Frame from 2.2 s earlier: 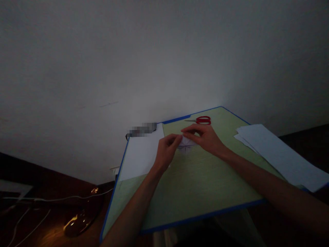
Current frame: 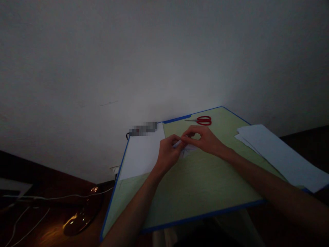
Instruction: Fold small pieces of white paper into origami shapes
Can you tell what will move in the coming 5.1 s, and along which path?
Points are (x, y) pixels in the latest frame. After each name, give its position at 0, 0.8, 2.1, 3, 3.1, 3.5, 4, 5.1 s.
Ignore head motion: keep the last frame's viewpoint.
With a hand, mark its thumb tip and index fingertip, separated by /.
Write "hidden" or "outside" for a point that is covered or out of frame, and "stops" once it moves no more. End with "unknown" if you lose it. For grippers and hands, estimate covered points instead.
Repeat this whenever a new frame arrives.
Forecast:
folded white origami paper: (187, 146) (187, 147) (180, 137) (183, 134) (183, 135) (181, 136) (180, 134) (180, 130)
left hand: (190, 141)/(185, 144) (187, 139)/(185, 143) (152, 134)/(150, 126) (171, 128)/(178, 132) (181, 135)/(180, 135) (183, 137)/(181, 138) (181, 135)/(178, 137) (182, 136)/(182, 137)
right hand: (183, 139)/(183, 140) (184, 134)/(184, 137) (183, 136)/(180, 134) (185, 130)/(188, 135) (184, 131)/(188, 135) (182, 134)/(183, 138) (181, 140)/(183, 143) (182, 134)/(185, 134)

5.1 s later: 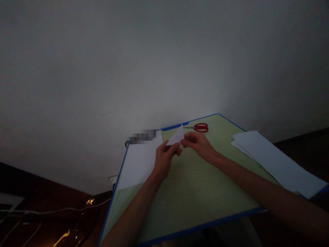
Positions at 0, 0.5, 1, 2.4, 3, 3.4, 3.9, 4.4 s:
folded white origami paper: (178, 137) (178, 139) (179, 140) (177, 138) (178, 149) stops
left hand: (180, 144)/(179, 144) (181, 146)/(180, 147) (176, 140)/(179, 145) (177, 141)/(172, 140) (180, 146)/(177, 138) stops
right hand: (180, 142)/(183, 141) (182, 138)/(184, 141) (182, 139)/(181, 137) (181, 140)/(180, 134) (180, 142)/(181, 139) (182, 143)/(182, 144) (183, 143)/(178, 143) (182, 143)/(177, 145)

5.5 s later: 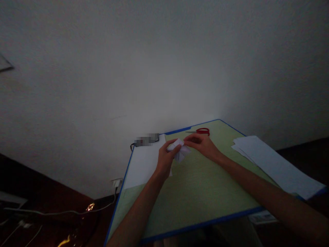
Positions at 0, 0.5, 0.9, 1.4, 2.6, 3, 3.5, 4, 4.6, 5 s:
folded white origami paper: (180, 149) (184, 153) (185, 155) (186, 155) (185, 158) (185, 157) (184, 151) (181, 149) (178, 146) (178, 146)
left hand: (182, 145)/(178, 140) (185, 147)/(183, 143) (189, 152)/(184, 145) (187, 150)/(185, 144) (188, 153)/(181, 144) (189, 154)/(182, 145) (185, 149)/(184, 146) (185, 150)/(179, 142) (181, 147)/(177, 141) (182, 146)/(177, 140)
right hand: (184, 143)/(184, 141) (185, 143)/(183, 142) (184, 145)/(182, 144) (185, 145)/(183, 144) (184, 150)/(183, 149) (183, 150)/(184, 152) (185, 143)/(184, 145) (184, 142)/(186, 145) (185, 143)/(187, 141) (184, 144)/(182, 143)

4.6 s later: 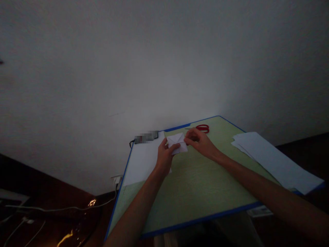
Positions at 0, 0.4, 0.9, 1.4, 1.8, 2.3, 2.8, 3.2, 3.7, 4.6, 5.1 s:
right hand: (184, 140)/(186, 138) (183, 141)/(181, 140) (183, 142)/(180, 143) (185, 144)/(181, 145) (185, 143)/(182, 146) (185, 142)/(182, 144) (184, 140)/(184, 132) (183, 139)/(183, 136) (181, 144)/(181, 141) (183, 142)/(184, 144) (184, 141)/(182, 146)

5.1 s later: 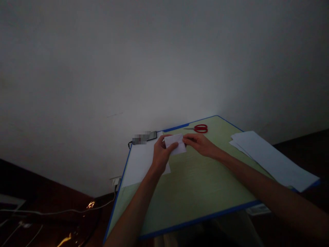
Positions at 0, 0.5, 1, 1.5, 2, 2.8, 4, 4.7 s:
left hand: (178, 143)/(172, 137) (182, 143)/(174, 137) (177, 139)/(173, 138) (177, 141)/(175, 140) (178, 143)/(175, 143) (180, 145)/(178, 146) (182, 146)/(177, 140) (183, 146)/(180, 143)
right hand: (183, 141)/(181, 145) (183, 140)/(182, 136) (180, 143)/(181, 135) (182, 143)/(180, 142) (182, 140)/(182, 139) (182, 142)/(182, 143) (182, 141)/(182, 142) (183, 142)/(179, 136)

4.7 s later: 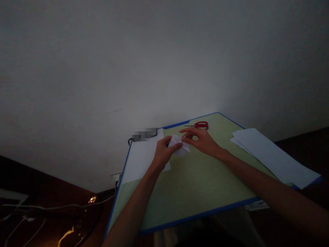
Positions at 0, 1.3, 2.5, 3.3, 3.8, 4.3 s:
folded white origami paper: (179, 145) (181, 148) (182, 152) (181, 147) (181, 148) (178, 141)
left hand: (183, 144)/(180, 141) (184, 144)/(181, 144) (185, 147)/(184, 150) (185, 145)/(184, 144) (185, 145)/(184, 145) (182, 143)/(178, 137)
right hand: (183, 139)/(179, 133) (184, 141)/(184, 141) (188, 145)/(185, 148) (183, 139)/(186, 142) (182, 143)/(185, 144) (182, 138)/(184, 141)

